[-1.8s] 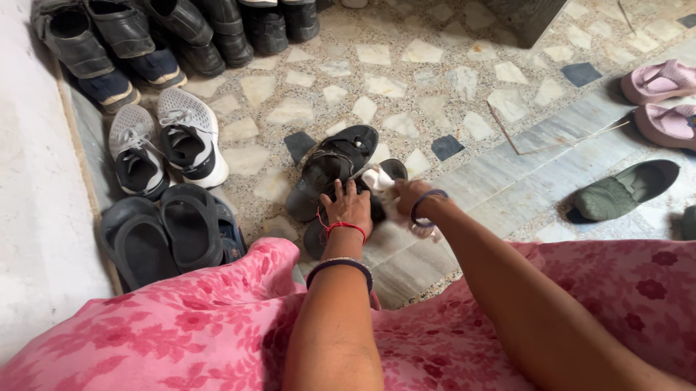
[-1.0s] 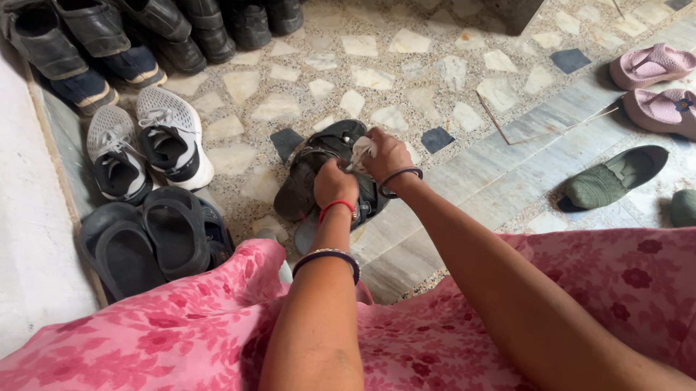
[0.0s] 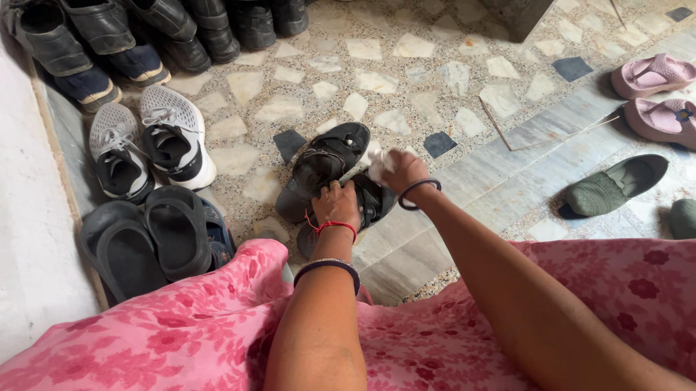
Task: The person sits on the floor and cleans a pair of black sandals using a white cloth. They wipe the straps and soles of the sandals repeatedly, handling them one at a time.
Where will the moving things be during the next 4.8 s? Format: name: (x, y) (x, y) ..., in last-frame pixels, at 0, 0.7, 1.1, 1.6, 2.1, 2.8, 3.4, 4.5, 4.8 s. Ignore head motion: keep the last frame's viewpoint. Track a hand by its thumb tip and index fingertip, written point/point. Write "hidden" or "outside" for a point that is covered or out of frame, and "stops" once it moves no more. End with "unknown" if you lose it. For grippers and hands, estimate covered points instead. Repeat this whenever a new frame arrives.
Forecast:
white cloth: (375, 162) (371, 182) (399, 199) (380, 173) (386, 184) (353, 179) (412, 146) (402, 162) (416, 159)
black strappy sandal: (322, 167) (322, 167) (322, 167) (322, 167) (322, 167) (322, 167) (339, 179) (386, 150) (386, 150)
black strappy sandal: (364, 203) (364, 203) (364, 203) (364, 203) (364, 203) (358, 191) (382, 173) stops
left hand: (350, 203)/(348, 190) (354, 207)/(349, 190) (354, 199)/(353, 185) (369, 196)/(364, 189) (368, 197)/(365, 193) (348, 197)/(335, 170) (344, 199)/(344, 185) (371, 222)/(372, 168) (372, 216)/(374, 166)
right hand: (378, 177)/(387, 165) (370, 187)/(385, 187) (401, 205)/(412, 205) (386, 179)/(387, 165) (391, 183)/(392, 173) (357, 207)/(356, 177) (409, 156)/(419, 149) (407, 157)/(405, 156) (411, 176)/(420, 163)

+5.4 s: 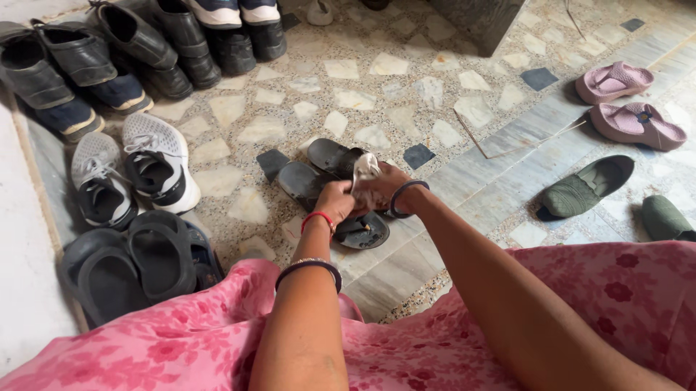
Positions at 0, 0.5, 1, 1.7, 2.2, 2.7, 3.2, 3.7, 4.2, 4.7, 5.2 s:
white cloth: (365, 174) (344, 211) (345, 203) (332, 199) (383, 171) (359, 184) (391, 158) (366, 188) (398, 152) (356, 171) (371, 171)
black strappy sandal: (343, 163) (343, 163) (343, 163) (343, 163) (343, 163) (343, 163) (353, 168) (347, 163) (357, 171) (349, 170) (349, 170)
left hand: (351, 197)/(359, 185) (314, 203)/(312, 199) (299, 204)/(305, 213) (305, 194)/(309, 199) (354, 199)/(352, 184) (356, 207)/(345, 178) (363, 186)/(364, 173) (349, 175)/(347, 179) (363, 179)/(354, 165) (344, 160)/(343, 167) (370, 177)/(363, 162)
right hand: (357, 182)/(364, 167) (346, 223)/(338, 209) (350, 209)/(344, 193) (338, 208)/(337, 187) (398, 170)/(403, 149) (357, 185)/(357, 177) (393, 161)/(401, 153) (361, 178)/(360, 172) (390, 164)/(396, 156) (355, 179)/(362, 165) (365, 179)/(367, 158)

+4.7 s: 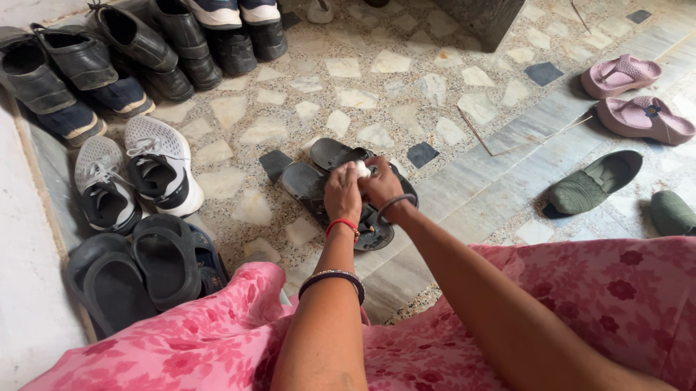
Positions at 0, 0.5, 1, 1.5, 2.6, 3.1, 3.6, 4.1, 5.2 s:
white cloth: (362, 171) (377, 171) (371, 186) (335, 204) (322, 206) (351, 209) (382, 186) (385, 194) (357, 115)
left hand: (350, 159)/(349, 166) (376, 177)/(369, 162) (322, 198)/(321, 190) (313, 196)/(324, 210) (289, 208)/(309, 227) (296, 186)/(315, 184) (318, 185)/(331, 193) (317, 190)/(312, 203) (290, 172)/(309, 176)
right hand: (361, 178)/(368, 164) (371, 178)/(373, 157) (376, 193)/(376, 182) (339, 211)/(336, 203) (335, 212)/(322, 202) (363, 202)/(358, 193) (397, 182)/(390, 177) (408, 202)/(408, 199) (369, 143)/(364, 128)

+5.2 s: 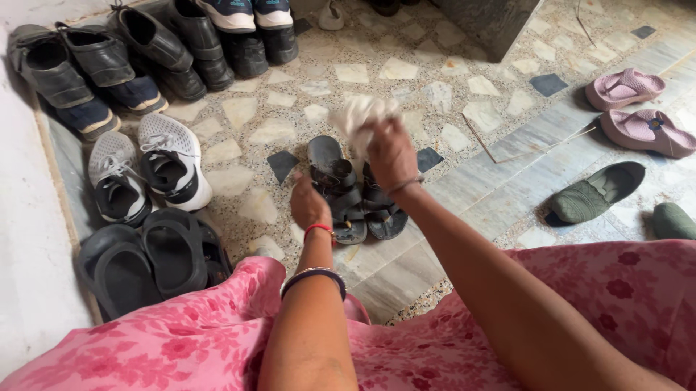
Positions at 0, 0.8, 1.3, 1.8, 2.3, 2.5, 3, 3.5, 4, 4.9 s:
white cloth: (362, 117) (355, 220) (382, 122) (374, 87) (352, 193) (351, 118) (348, 195) (293, 107) (395, 190) (407, 150)
left hand: (296, 171)/(314, 177) (301, 177)/(311, 193) (333, 187)/(332, 193) (316, 183)/(319, 190) (308, 181)/(314, 193) (308, 190)/(311, 198) (340, 208)/(340, 192) (324, 134)/(303, 118) (390, 169)/(388, 161) (417, 137)/(410, 137)
right hand: (374, 145)/(369, 130) (369, 213)/(361, 201) (388, 142)/(390, 143) (392, 107)/(393, 101) (367, 165)/(367, 164) (374, 108)/(374, 112) (341, 172)/(340, 171) (400, 158)/(403, 144) (431, 164)/(433, 161) (399, 159)/(397, 171)

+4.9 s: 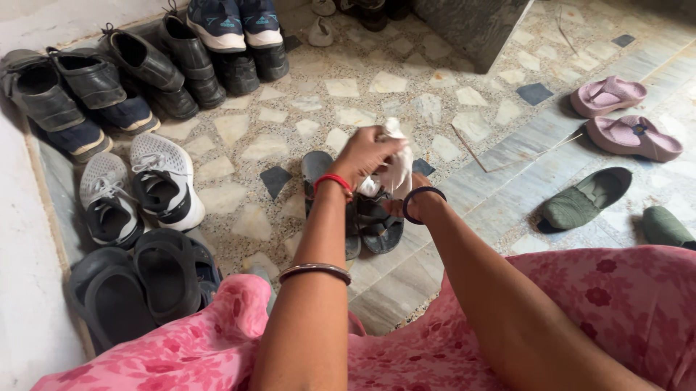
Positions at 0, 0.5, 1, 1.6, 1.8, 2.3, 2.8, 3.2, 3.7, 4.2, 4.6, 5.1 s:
white cloth: (394, 161) (363, 121) (394, 135) (354, 159) (333, 162) (394, 91) (343, 194) (332, 214) (395, 81) (414, 101) (401, 203) (397, 201)
left hand: (403, 148)/(397, 148) (352, 107)/(342, 101) (321, 151)/(313, 142) (357, 182)/(354, 188) (325, 179)/(316, 178) (308, 171)/(306, 160) (284, 205)/(294, 208) (285, 212)/(293, 213) (336, 185)/(341, 192) (345, 180)/(346, 182) (341, 195)/(341, 198) (364, 184)/(364, 194)
right hand: (388, 170)/(387, 181) (386, 146)/(395, 139) (362, 181)/(366, 170) (372, 128)/(368, 133) (375, 149)/(383, 153) (374, 120)/(390, 103) (353, 190)/(338, 170) (359, 210)/(351, 201) (389, 136)/(394, 124) (423, 127)/(425, 113) (410, 210)/(420, 211) (402, 211)/(405, 206)

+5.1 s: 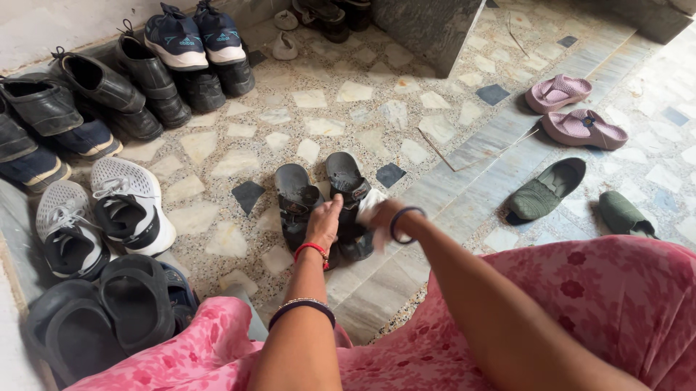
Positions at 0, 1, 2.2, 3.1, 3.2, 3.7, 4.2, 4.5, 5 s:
white cloth: (372, 209) (389, 196) (374, 184) (343, 194) (359, 197) (338, 215) (307, 216) (319, 216) (305, 219)
left hand: (337, 194)/(338, 204) (329, 227)/(324, 222) (329, 235)/(318, 219) (322, 224)/(324, 207) (321, 233)/(322, 217) (315, 247)/(310, 230) (305, 257)/(291, 234) (304, 257)/(297, 233) (311, 265)/(301, 238)
right hand: (377, 218)/(380, 213) (386, 205)/(389, 198) (370, 205)/(365, 193) (350, 200)/(354, 184) (364, 203)/(367, 190) (338, 223)/(340, 201) (309, 245)/(292, 232) (335, 228)/(323, 219) (313, 237)/(304, 229)

